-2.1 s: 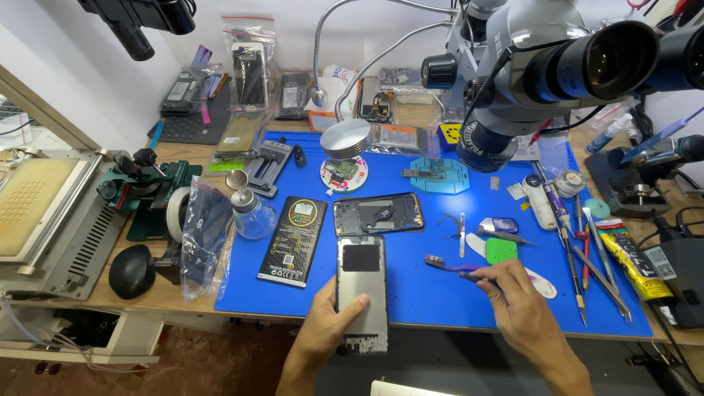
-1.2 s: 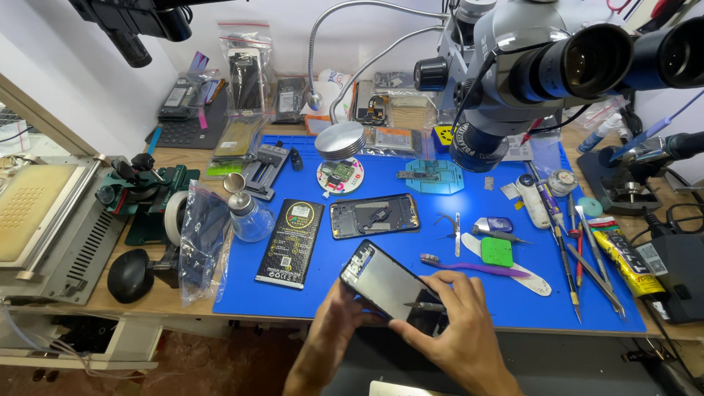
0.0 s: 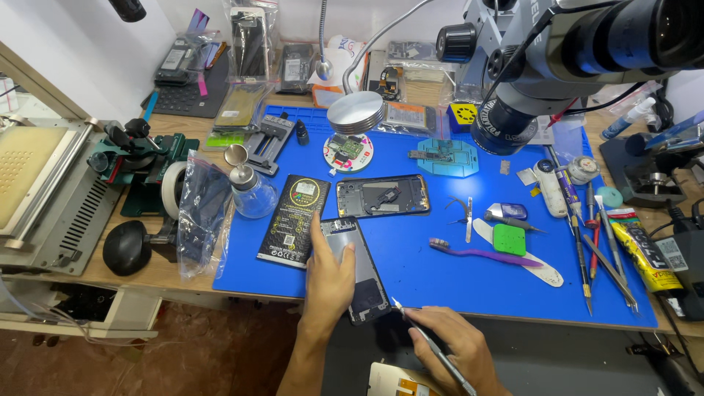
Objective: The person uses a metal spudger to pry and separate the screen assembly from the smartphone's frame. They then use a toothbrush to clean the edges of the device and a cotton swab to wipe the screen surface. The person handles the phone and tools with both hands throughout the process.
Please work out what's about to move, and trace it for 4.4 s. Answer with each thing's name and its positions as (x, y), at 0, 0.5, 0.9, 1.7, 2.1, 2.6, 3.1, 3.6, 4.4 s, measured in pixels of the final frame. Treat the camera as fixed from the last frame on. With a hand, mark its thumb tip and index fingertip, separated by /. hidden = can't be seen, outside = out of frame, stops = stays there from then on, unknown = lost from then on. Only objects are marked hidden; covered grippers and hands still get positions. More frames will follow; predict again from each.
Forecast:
metal spudger: (437, 351) (433, 366) (420, 368) (422, 352) (419, 350) (393, 272) (393, 264) (399, 255) (424, 271)
right hand: (413, 333)/(408, 312) (406, 340)/(402, 321) (394, 341)/(393, 317) (397, 333)/(392, 312) (397, 327)/(391, 307) (372, 255)/(368, 241) (372, 249)/(367, 233) (369, 242)/(365, 231) (384, 266)/(380, 265)

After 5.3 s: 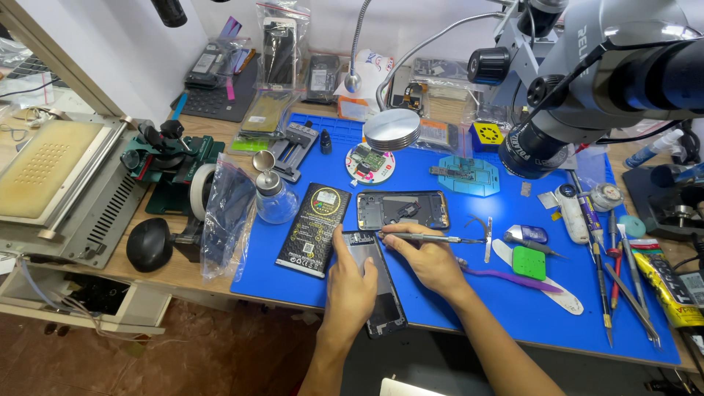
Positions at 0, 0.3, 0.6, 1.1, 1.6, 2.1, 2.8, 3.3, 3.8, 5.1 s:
metal spudger: (429, 238) (428, 238) (421, 234) (457, 303) (443, 249) (427, 235) (427, 240) (460, 311) (472, 309) (440, 263)
right hand: (388, 238)/(382, 230) (388, 238)/(382, 230) (387, 237)/(381, 237) (412, 303)/(403, 301) (400, 246)/(392, 237) (387, 236)/(381, 228) (397, 254)/(388, 254) (414, 312)/(408, 317) (422, 316)/(412, 317) (394, 265)/(396, 267)

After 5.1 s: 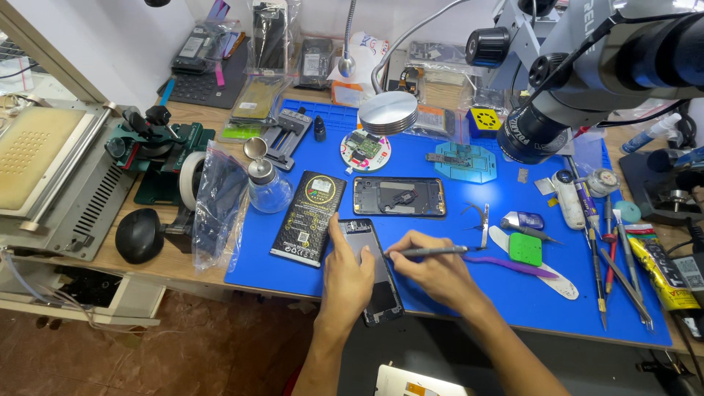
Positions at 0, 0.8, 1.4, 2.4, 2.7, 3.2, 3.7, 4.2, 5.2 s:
smartphone frame with silver metal plate: (373, 272) (371, 272) (365, 269) (389, 279) (402, 290) (407, 331) (406, 350) (358, 308) (362, 287)
metal spudger: (437, 251) (469, 310) (460, 360) (451, 355) stops
purple toothbrush: (502, 263) (502, 263) (502, 263) (495, 308) (470, 346) (461, 335) (485, 354) (447, 277) (448, 247)
left hand: (364, 253)/(335, 215) (362, 248)/(334, 214) (360, 247)/(320, 213) (376, 249)/(341, 218) (399, 259)/(364, 223) (409, 295)/(381, 248) (414, 316)/(397, 258) (356, 274)/(332, 229) (357, 252)/(336, 212)
right hand: (390, 253)/(392, 255) (418, 315)/(412, 316) (441, 388)/outside (492, 320)/(489, 303) (476, 351)/(463, 338) (460, 339)/(451, 336) (474, 349)/(464, 351) (441, 282)/(440, 276) (441, 252)/(442, 245)

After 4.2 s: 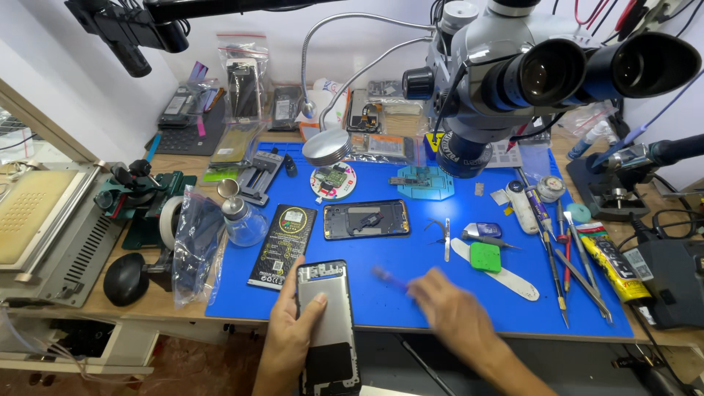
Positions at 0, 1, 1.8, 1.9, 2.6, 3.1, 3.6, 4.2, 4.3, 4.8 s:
smartphone frame with silver metal plate: (328, 328) (332, 307) (330, 308) (334, 309) (362, 316) (380, 323) (360, 327) (369, 289) (363, 279) (321, 275)
metal spudger: (428, 369) (428, 369) (428, 369) (428, 369) (428, 369) (428, 369) (428, 369) (428, 369) (428, 369) (418, 357)
purple toothbrush: (412, 290) (412, 263) (415, 304) (415, 349) (454, 269) (432, 289) (479, 279) (493, 279) stops
left hand: (322, 295)/(302, 255) (323, 274)/(305, 240) (325, 275)/(300, 239) (331, 277)/(305, 240) (362, 287)/(341, 245) (384, 300)/(369, 258) (360, 297)/(348, 262) (270, 303)/(342, 255) (343, 350)/(361, 260) (341, 273)/(346, 242)
right hand: (411, 297)/(410, 292) (409, 268)/(410, 262) (419, 306)/(416, 301) (411, 351)/(404, 353) (455, 274)/(457, 268) (435, 297)/(437, 291) (475, 281)/(475, 262) (424, 272)/(411, 269) (419, 277)/(407, 275) (415, 377)/(431, 365)

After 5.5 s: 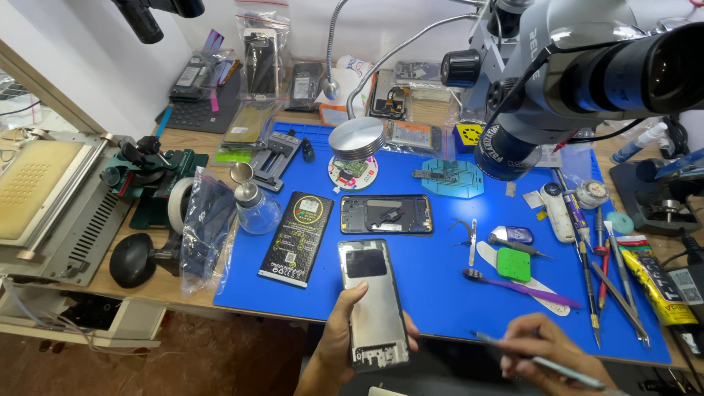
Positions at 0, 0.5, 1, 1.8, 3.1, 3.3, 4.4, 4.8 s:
smartphone frame with silver metal plate: (373, 305) (371, 345) (374, 333) (337, 285) stops
metal spudger: (547, 364) (453, 317) (451, 311) (457, 312) (446, 288) (447, 287) (449, 301) (453, 299)
left hand: (365, 282)/(404, 299) (358, 306)/(406, 349) (331, 315)/(338, 285) (349, 277)/(346, 250) (349, 276)/(340, 249) (349, 277)/(341, 252) (350, 280)/(345, 258) (349, 280)/(343, 258)
right hand: (519, 371)/(497, 343) (420, 359)/(429, 328) (410, 345)/(436, 316) (418, 293)/(412, 269) (399, 278)/(392, 278) (401, 278)/(392, 276) (401, 287)/(392, 285) (404, 285)/(395, 285)

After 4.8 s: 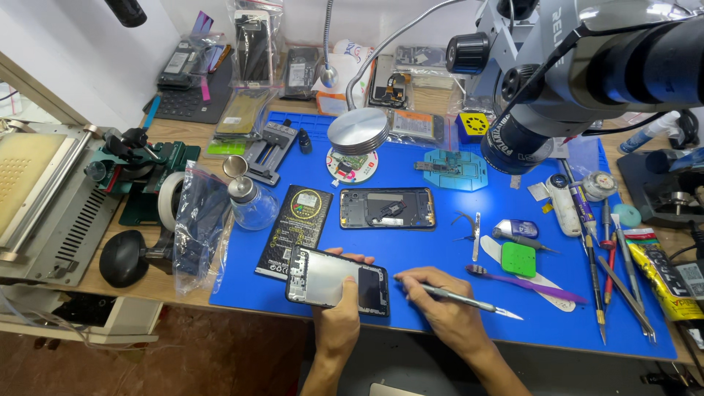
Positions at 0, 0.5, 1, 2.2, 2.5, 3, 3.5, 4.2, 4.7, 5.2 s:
smartphone frame with silver metal plate: (338, 282) (346, 307) (342, 296) (346, 285) stops
metal spudger: (459, 298) (448, 312) (465, 328) (438, 348) (434, 346) (425, 359) (426, 358) (426, 345) (426, 342) (427, 339)
left hand: (350, 276)/(344, 254) (361, 295)/(358, 272) (355, 288)/(348, 262) (357, 279)/(349, 258) stops
right hand: (406, 282)/(397, 281) (399, 288)/(405, 287) (429, 281)/(439, 303) (406, 314)/(405, 299) (403, 316)/(403, 301) (402, 325)/(399, 301) (403, 324)/(398, 299) (401, 317)/(397, 292) (398, 314)/(397, 290) (396, 313)/(396, 289)

